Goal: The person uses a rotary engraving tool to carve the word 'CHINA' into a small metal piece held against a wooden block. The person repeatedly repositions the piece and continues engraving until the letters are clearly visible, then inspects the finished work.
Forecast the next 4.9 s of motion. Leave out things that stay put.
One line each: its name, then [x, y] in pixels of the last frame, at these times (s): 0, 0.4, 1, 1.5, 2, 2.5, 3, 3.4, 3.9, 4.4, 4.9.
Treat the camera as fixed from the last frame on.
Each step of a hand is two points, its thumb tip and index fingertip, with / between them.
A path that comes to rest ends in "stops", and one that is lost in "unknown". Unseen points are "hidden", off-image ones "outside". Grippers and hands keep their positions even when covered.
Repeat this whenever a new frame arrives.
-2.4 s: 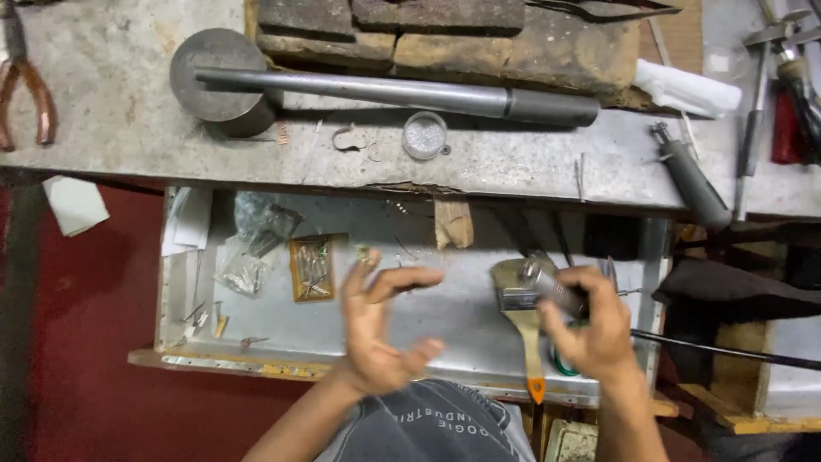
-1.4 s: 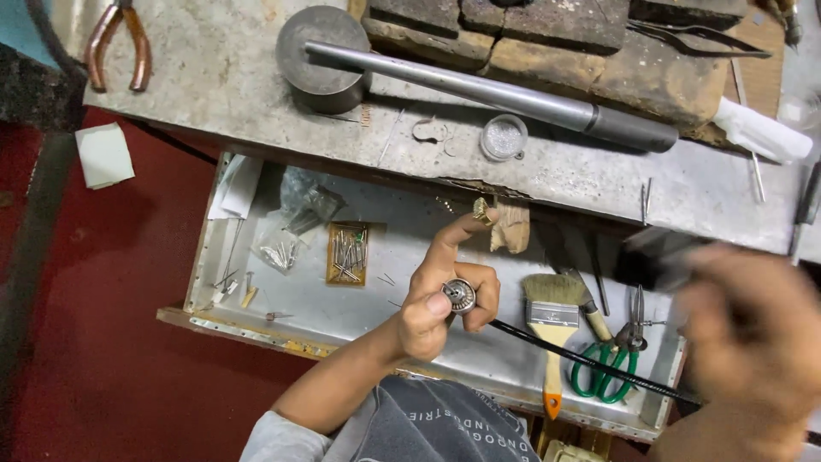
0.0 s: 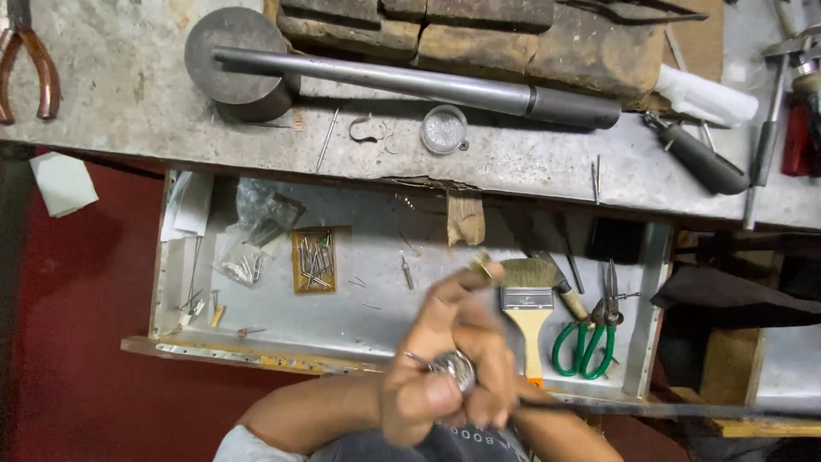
silver rotary engraving handpiece: [457, 376] [621, 359] [533, 306] [535, 300] [534, 294] stops
small metal ring with letters: [489, 269] [432, 248] [439, 213] [447, 214] [446, 216] stops
left hand: [458, 374]/[491, 270] [441, 267]/[433, 260] [446, 232]/[437, 192] [454, 226]/[442, 196] [456, 231]/[439, 202] [455, 231]/[440, 204] [453, 232]/[437, 203] [453, 234]/[438, 205] stops
right hand: [482, 382]/[503, 389] [607, 388]/[626, 359] [505, 289]/[514, 265] [508, 283]/[520, 261] [505, 277]/[520, 258] [503, 279]/[519, 257] [503, 286]/[510, 256] [502, 282]/[513, 258] stops

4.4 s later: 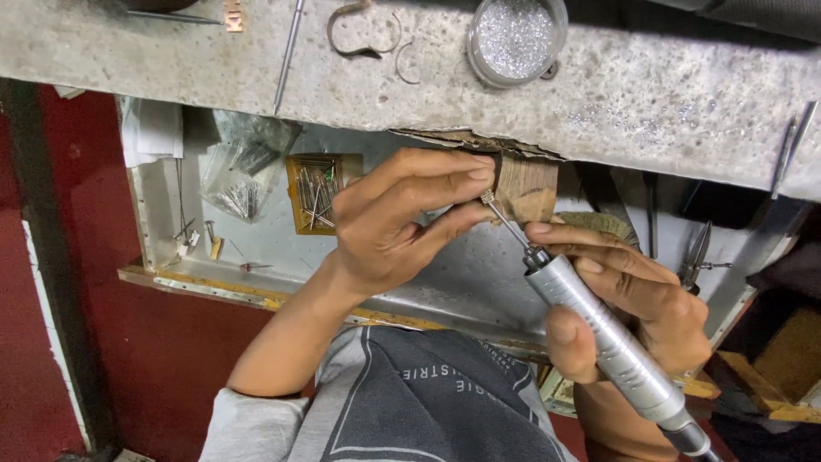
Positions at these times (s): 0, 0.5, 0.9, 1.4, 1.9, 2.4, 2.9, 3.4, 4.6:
right hand: [564, 312]/[594, 276] [558, 316]/[585, 277] [552, 314]/[570, 269] [548, 314]/[565, 271] [550, 317]/[570, 267] [571, 311]/[591, 270] [564, 308]/[590, 265] [560, 310]/[582, 265] [553, 313]/[567, 267]

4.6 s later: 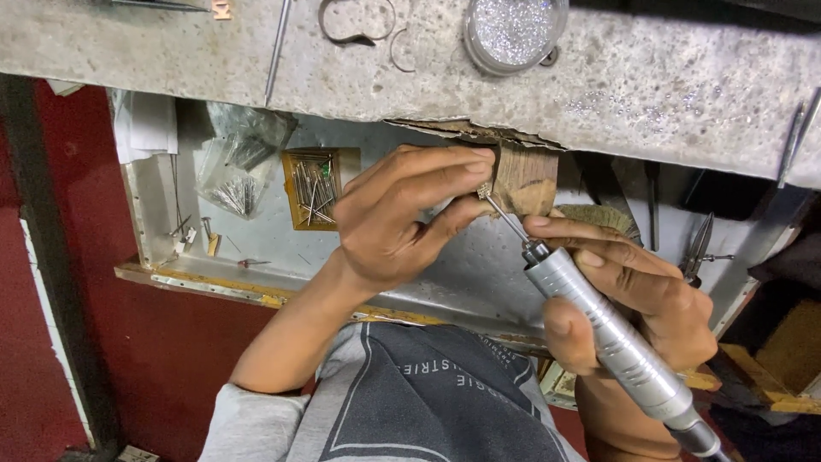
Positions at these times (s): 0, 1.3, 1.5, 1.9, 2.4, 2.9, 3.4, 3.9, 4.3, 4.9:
left hand: [491, 203]/[479, 173] [489, 202]/[467, 154] [490, 203]/[466, 153] [489, 200]/[472, 158] [488, 202]/[484, 175] [488, 200]/[470, 153] [486, 202]/[481, 169] [485, 201]/[485, 176] stops
right hand: [553, 307]/[567, 260] [571, 309]/[584, 259] [570, 310]/[579, 260] [571, 305]/[582, 265] [563, 303]/[567, 263] [563, 299]/[568, 263] [563, 296]/[570, 260] [558, 298]/[567, 264] [553, 293]/[564, 270] [554, 293]/[569, 282]

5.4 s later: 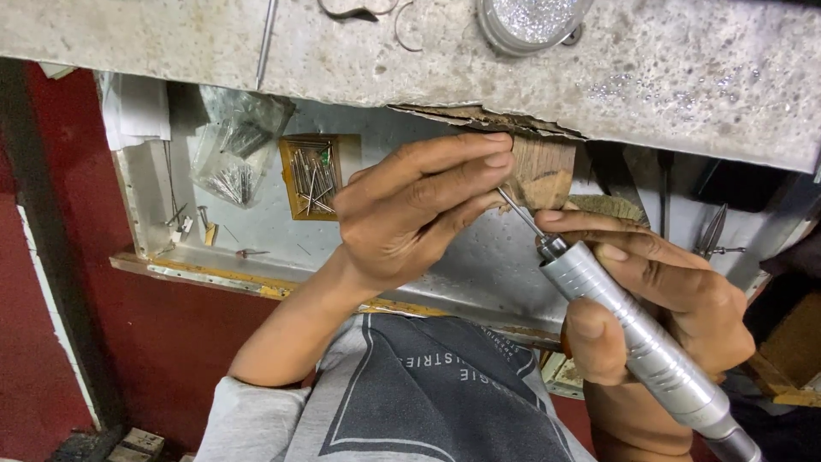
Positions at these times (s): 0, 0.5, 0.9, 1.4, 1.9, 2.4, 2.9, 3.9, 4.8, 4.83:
silver rotary engraving handpiece: [636, 335] [641, 333] [667, 347] [618, 340] [620, 340] [622, 343] [733, 385] [739, 450] stops
small metal ring with letters: hidden [498, 175] [481, 197] [483, 178] [495, 169] [492, 172] [536, 378] [582, 404] stops
left hand: [495, 195]/[496, 167] [496, 196]/[490, 153] [465, 198]/[480, 166] [490, 197]/[481, 144] [506, 196]/[486, 171] [500, 205]/[483, 174] [537, 422]/[525, 363] [586, 426]/[590, 387] [592, 427]/[595, 392] [591, 426]/[595, 392]
right hand: [577, 296]/[594, 262] [596, 303]/[613, 257] [631, 341]/[632, 263] [571, 315]/[588, 257] [574, 308]/[582, 271] [578, 326]/[601, 264] [622, 320]/[734, 344] [597, 399]/[731, 424] stops

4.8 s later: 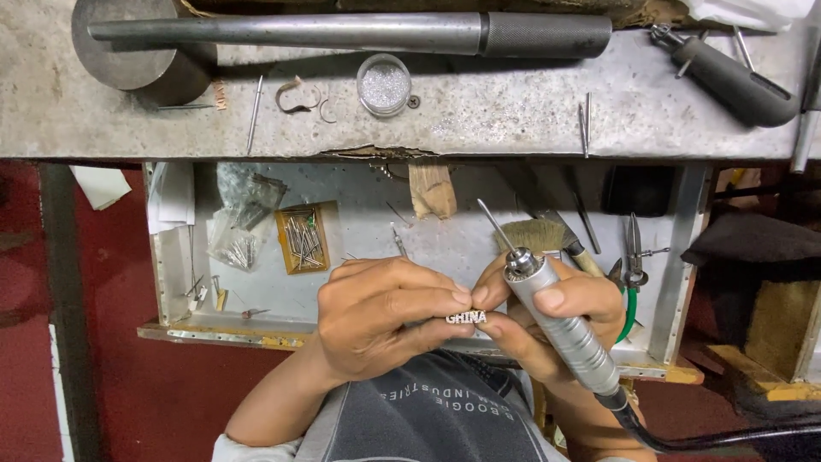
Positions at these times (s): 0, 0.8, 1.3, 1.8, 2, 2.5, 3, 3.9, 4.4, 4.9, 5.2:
silver rotary engraving handpiece: [566, 327] [532, 268] [532, 286] [519, 312] [515, 289] [500, 281] [534, 287] [524, 267] stops
small metal ring with letters: [466, 317] [346, 245] [302, 219] [329, 213] [343, 209] [355, 202] [404, 210] stops
right hand: [491, 324]/[542, 301] [528, 250]/[500, 227] [502, 276]/[495, 266] [470, 312]/[490, 271] [463, 275]/[489, 247] [449, 261]/[476, 230] [477, 256]/[482, 236] [477, 233]/[492, 229] [479, 232]/[496, 230] [475, 235]/[495, 229] [471, 238]/[493, 229]

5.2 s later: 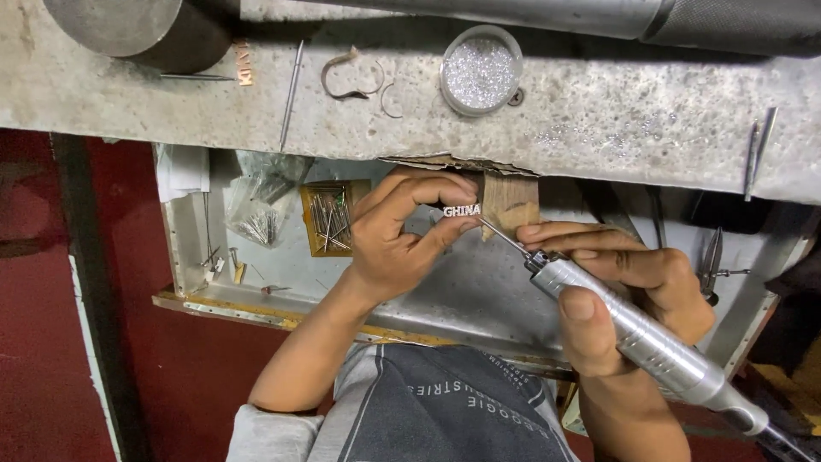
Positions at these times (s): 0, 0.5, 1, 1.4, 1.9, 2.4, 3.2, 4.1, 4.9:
silver rotary engraving handpiece: [631, 330] [639, 356] [638, 442] [630, 459] outside [636, 454] [641, 460] outside outside
small metal ring with letters: [462, 210] [457, 261] [502, 365] [511, 361] [514, 376] [517, 368] [519, 372] [520, 402] [520, 395]
left hand: [473, 217]/[465, 194] [465, 266]/[466, 245] [485, 363]/[498, 352] [499, 345]/[512, 322] [507, 388]/[509, 338] [510, 382]/[511, 329] [512, 387]/[513, 334] [522, 401]/[514, 382] [519, 399]/[512, 378]
right hand: [566, 287]/[587, 267] [570, 340]/[595, 279] [525, 387]/[607, 404] [530, 383]/[609, 431] [538, 384]/[627, 448] [544, 379]/[627, 431] [546, 383]/[631, 433] [557, 401]/[635, 446] [551, 388]/[636, 437]

